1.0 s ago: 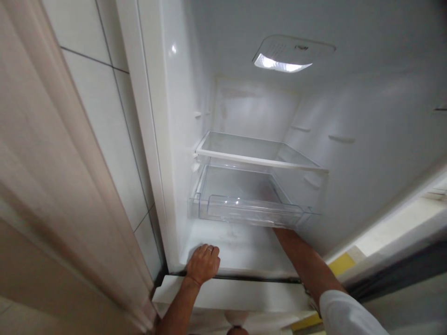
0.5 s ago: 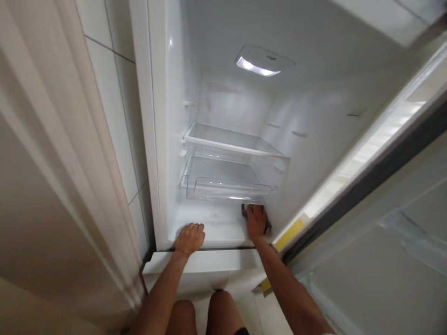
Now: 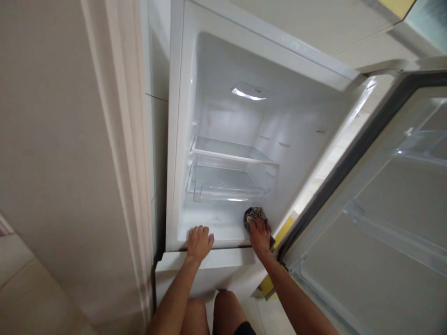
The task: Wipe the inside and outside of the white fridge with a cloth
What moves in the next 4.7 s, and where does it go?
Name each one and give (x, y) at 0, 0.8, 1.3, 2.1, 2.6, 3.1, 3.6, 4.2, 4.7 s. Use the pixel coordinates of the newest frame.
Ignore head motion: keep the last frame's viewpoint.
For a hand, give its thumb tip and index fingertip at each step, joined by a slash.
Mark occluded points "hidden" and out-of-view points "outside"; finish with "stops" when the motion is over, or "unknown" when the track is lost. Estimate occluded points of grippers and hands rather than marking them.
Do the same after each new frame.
gray-brown patterned cloth: (256, 222) (257, 224) (256, 223) (272, 219) (238, 223) (233, 216) (206, 165) (206, 168) (195, 167)
left hand: (209, 234)/(207, 233) (206, 246)/(206, 229) (206, 247)/(206, 229) (265, 247)/(253, 226) (243, 252)/(216, 237) (243, 237)/(220, 222) (197, 175)/(199, 159) (207, 168)/(209, 168) (207, 164)/(205, 163)
right hand: (256, 228)/(250, 220) (256, 229)/(251, 222) (256, 233)/(250, 223) (278, 228)/(281, 215) (259, 287)/(275, 259) (269, 250)/(260, 233) (257, 235)/(248, 234) (241, 218)/(236, 220) (228, 216)/(224, 219)

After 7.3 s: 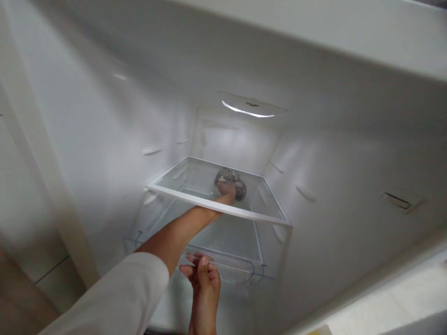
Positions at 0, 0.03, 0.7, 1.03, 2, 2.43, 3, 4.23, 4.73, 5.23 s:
gray-brown patterned cloth: (230, 183) (233, 185) (248, 208) (262, 229) (227, 202) (217, 195) hidden (187, 210) (193, 193) (198, 212)
right hand: (205, 257)/(196, 256) (205, 257)/(196, 256) (204, 255)/(194, 254) (205, 254)/(196, 254) (206, 259)/(196, 258) (205, 257)/(195, 256) (206, 257)/(196, 257) (204, 258)/(205, 260) (206, 260)/(204, 264) (205, 258)/(204, 259)

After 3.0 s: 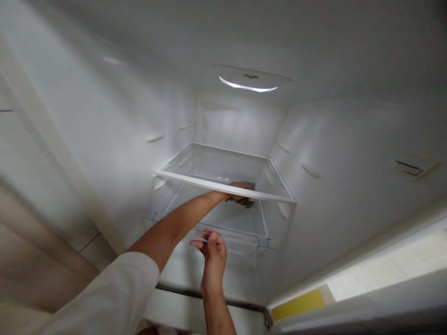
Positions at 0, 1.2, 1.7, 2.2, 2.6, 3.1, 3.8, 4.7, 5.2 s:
gray-brown patterned cloth: hidden (195, 193) (200, 178) (206, 194) (203, 205) (198, 215) (127, 308) (270, 269) (289, 223)
right hand: (214, 232)/(206, 232) (213, 233)/(214, 235) (214, 234)/(213, 238) (213, 232)/(213, 234) (214, 228)/(212, 232) (213, 227)/(210, 235) outside/(171, 270) (304, 267)/(304, 234) (331, 233)/(335, 223)

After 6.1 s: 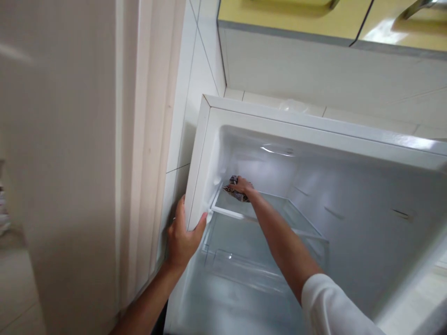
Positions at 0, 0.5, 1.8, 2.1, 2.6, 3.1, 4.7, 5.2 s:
gray-brown patterned cloth: (237, 189) (231, 195) (231, 162) (242, 165) (285, 171) (298, 188) (268, 229) (267, 223)
right hand: (228, 186)/(235, 181) (222, 193)/(222, 184) (232, 156)/(233, 145) (231, 165)/(227, 162) (278, 167)/(274, 163) (279, 181)/(280, 179) (258, 214)/(256, 198) (258, 212)/(256, 197)

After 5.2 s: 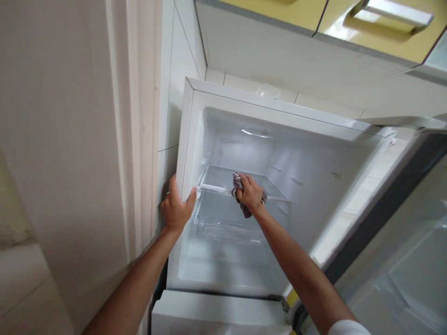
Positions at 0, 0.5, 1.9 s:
gray-brown patterned cloth: (247, 195) (240, 184) (272, 180)
right hand: (240, 186)/(238, 175) (228, 176)/(226, 175) (256, 175)/(259, 172)

